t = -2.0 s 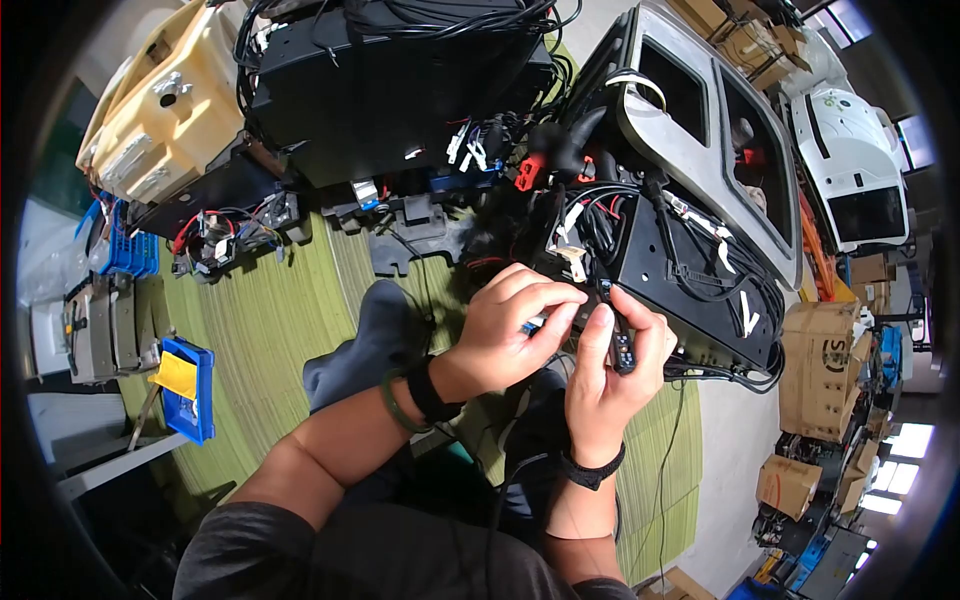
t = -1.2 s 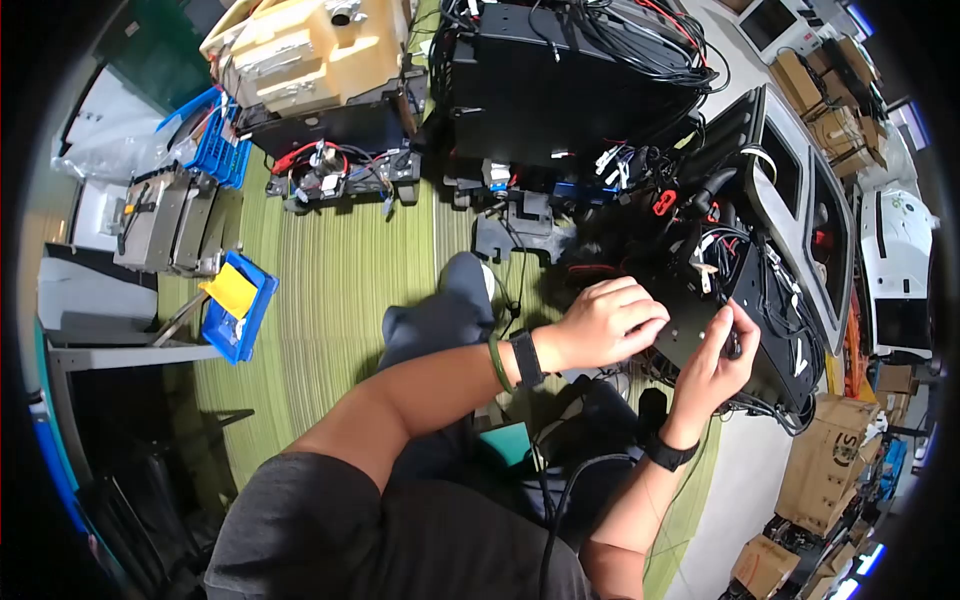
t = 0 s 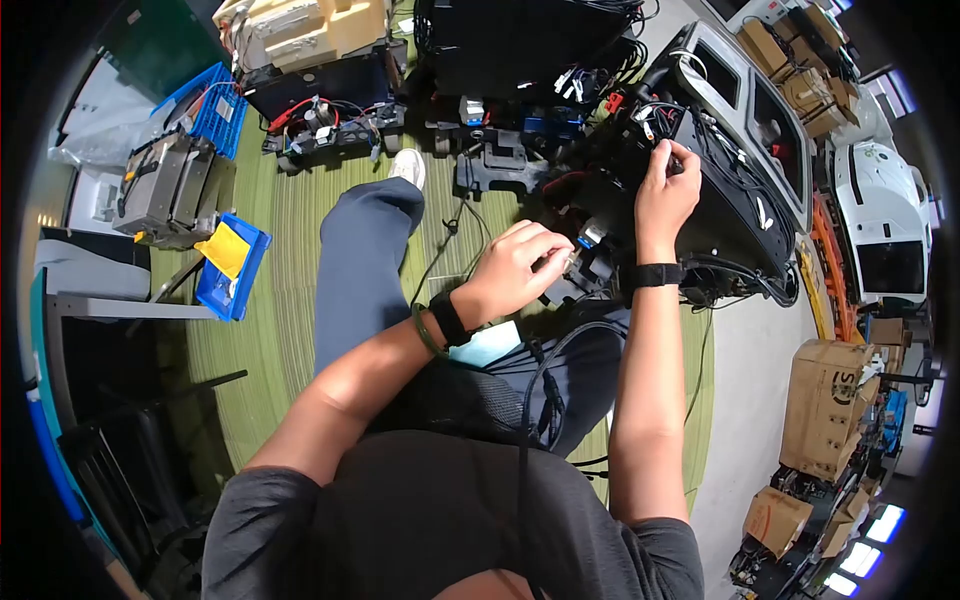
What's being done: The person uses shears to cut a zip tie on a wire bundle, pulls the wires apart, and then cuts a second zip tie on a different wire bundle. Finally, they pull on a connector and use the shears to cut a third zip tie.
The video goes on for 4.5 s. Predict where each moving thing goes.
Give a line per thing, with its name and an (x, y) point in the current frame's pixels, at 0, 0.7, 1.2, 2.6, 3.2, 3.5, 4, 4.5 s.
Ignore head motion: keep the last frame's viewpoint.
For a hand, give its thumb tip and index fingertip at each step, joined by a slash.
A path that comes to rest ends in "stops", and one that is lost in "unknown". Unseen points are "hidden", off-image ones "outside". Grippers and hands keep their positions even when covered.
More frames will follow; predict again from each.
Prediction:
black pen-shaped electric screwdriver: (672, 163) (668, 167) (662, 168) (661, 184) (665, 168) stops
left hand: (560, 253)/(563, 246) (572, 261)/(578, 255) (582, 235)/(588, 229) (597, 228)/(603, 224) (621, 213)/(625, 206) (619, 192)/(626, 185) (635, 137)/(642, 132) (625, 126)/(633, 122)
right hand: (660, 143)/(665, 149) (657, 147)/(667, 150) (652, 152)/(664, 151) (649, 176)/(668, 166) (652, 157)/(669, 154) (649, 158)/(666, 155) (642, 159)/(662, 151) (650, 157)/(665, 155)

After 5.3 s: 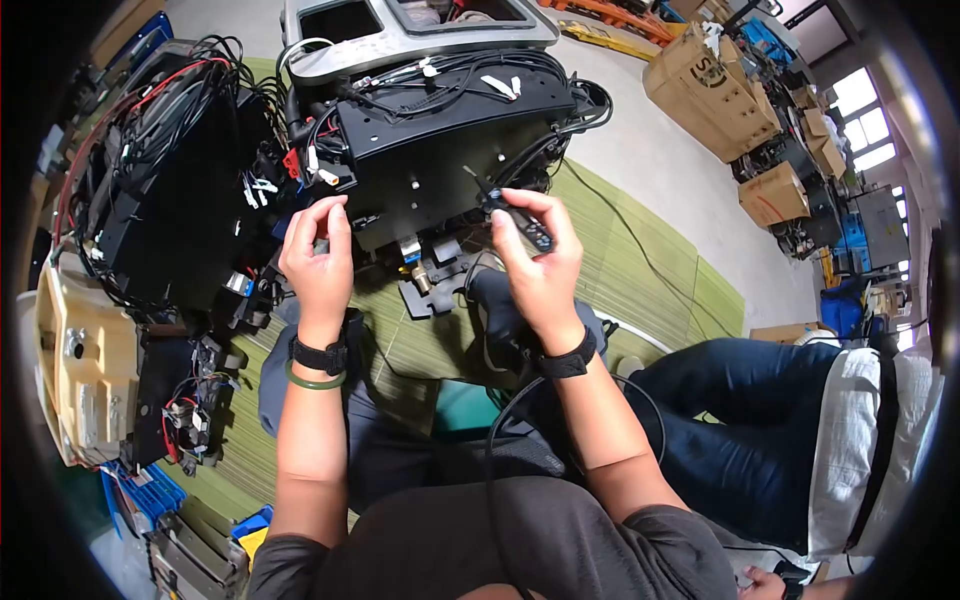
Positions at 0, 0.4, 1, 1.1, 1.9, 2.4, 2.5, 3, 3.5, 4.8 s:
black pen-shaped electric screwdriver: (518, 217) (604, 105) (582, 100) (577, 100) (566, 102) (576, 96) (572, 97) (582, 93) (620, 92) (581, 92)
left hand: (339, 207)/(340, 198) (365, 201)/(368, 190) unknown
right hand: (500, 213)/(511, 193) (595, 94)/(592, 90) (581, 92)/(576, 88) (574, 92)/(570, 87) (560, 95)/(559, 91) (567, 84)/(565, 86) (565, 85)/(565, 86) (582, 83)/(575, 84) (631, 84)/(622, 84) (573, 85)/(571, 85)

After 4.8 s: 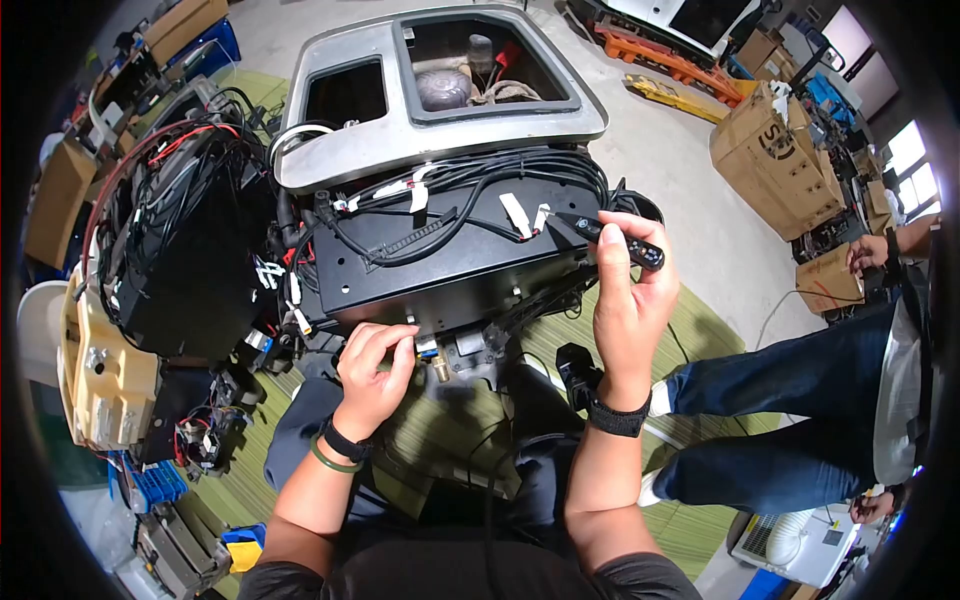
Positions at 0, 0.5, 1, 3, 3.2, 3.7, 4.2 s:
right hand: (602, 232)/(601, 226) (611, 231)/(610, 229) (606, 227)/(608, 229) (621, 221)/(618, 223) (626, 224)/(622, 224) (618, 222)/(616, 221) (618, 223)/(615, 222)

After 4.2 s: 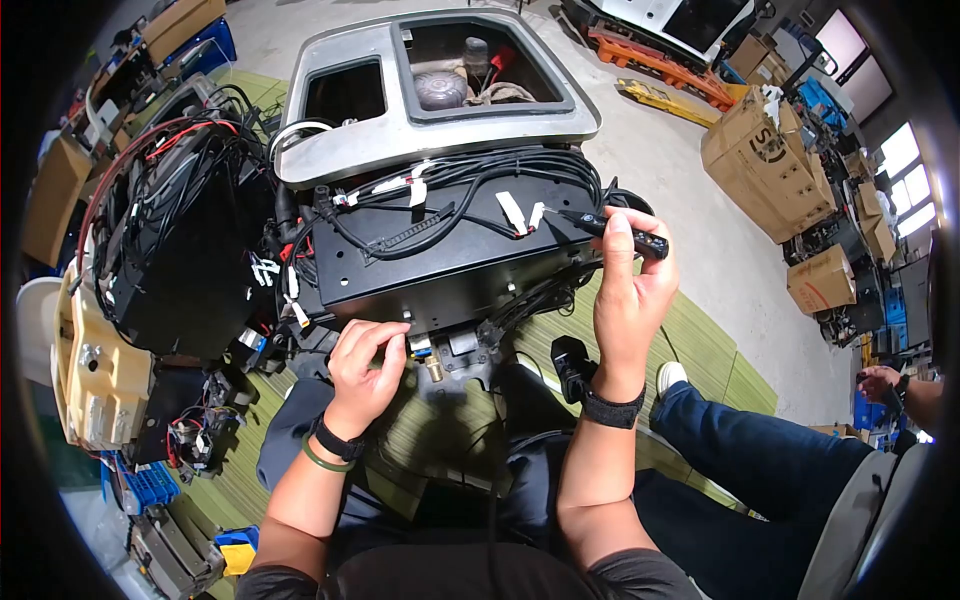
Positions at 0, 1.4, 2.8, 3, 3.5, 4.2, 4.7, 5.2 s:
black pen-shaped electric screwdriver: (617, 234) (616, 235) (614, 234) (609, 234) (609, 234) (610, 233) (604, 232) (471, 234)
right hand: (611, 217)/(609, 217) (612, 220)/(608, 222) (609, 221)/(606, 220) (604, 221)/(602, 222) (602, 222)/(601, 224) (601, 220)/(600, 222) (597, 217)/(595, 219) (451, 235)/(456, 208)

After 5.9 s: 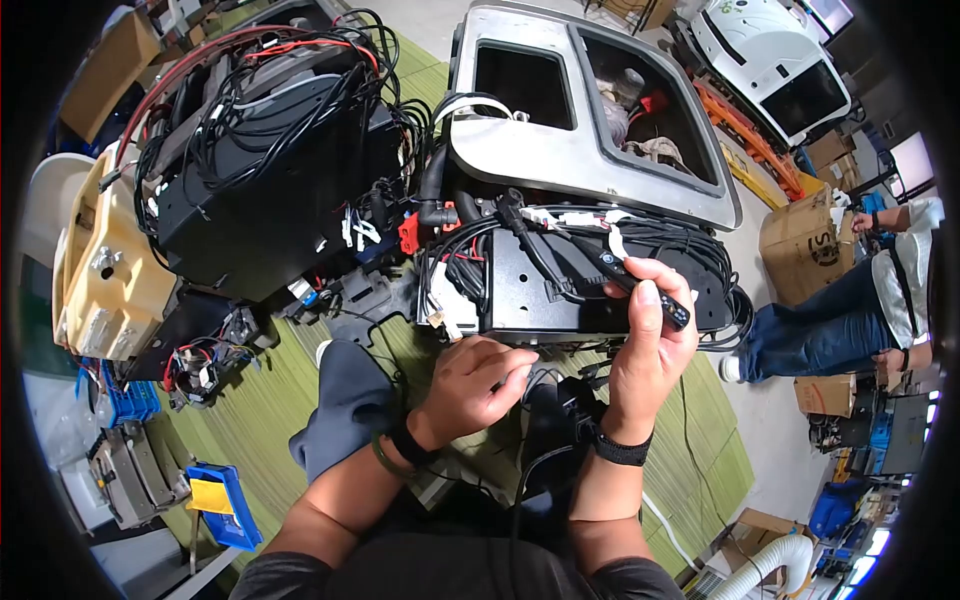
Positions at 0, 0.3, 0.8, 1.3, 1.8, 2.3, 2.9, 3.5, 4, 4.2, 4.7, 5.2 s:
black pen-shaped electric screwdriver: (639, 289) (633, 285) (630, 286) (631, 286) (631, 286) (628, 286) (628, 291) (627, 284) (599, 256) (588, 252) stops
right hand: (640, 287)/(633, 260) (636, 280)/(626, 254) (627, 278)/(623, 257) (623, 280)/(619, 258) (624, 281)/(620, 259) (615, 282)/(613, 259) (609, 287)/(610, 267) (615, 284)/(614, 266) (591, 269)/(593, 232) (578, 263)/(583, 230) (575, 265)/(579, 236) (569, 272)/(581, 236)

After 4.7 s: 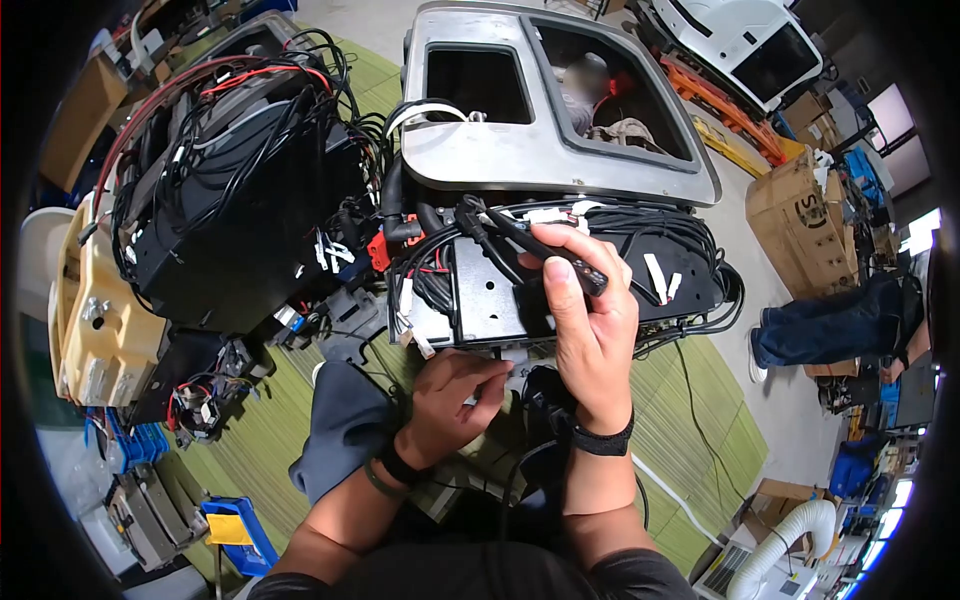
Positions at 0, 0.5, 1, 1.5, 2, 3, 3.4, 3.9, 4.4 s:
black pen-shaped electric screwdriver: (550, 253) (546, 253) (546, 255) (550, 255) (548, 258) (550, 260) (554, 259) (635, 261) (633, 264)
right hand: (538, 267)/(540, 236) (532, 276)/(541, 236) (535, 277)/(538, 235) (532, 273)/(536, 237) (538, 272)/(536, 238) (534, 274)/(535, 238) (543, 269)/(541, 236) (630, 251)/(627, 235) (621, 256)/(621, 249)

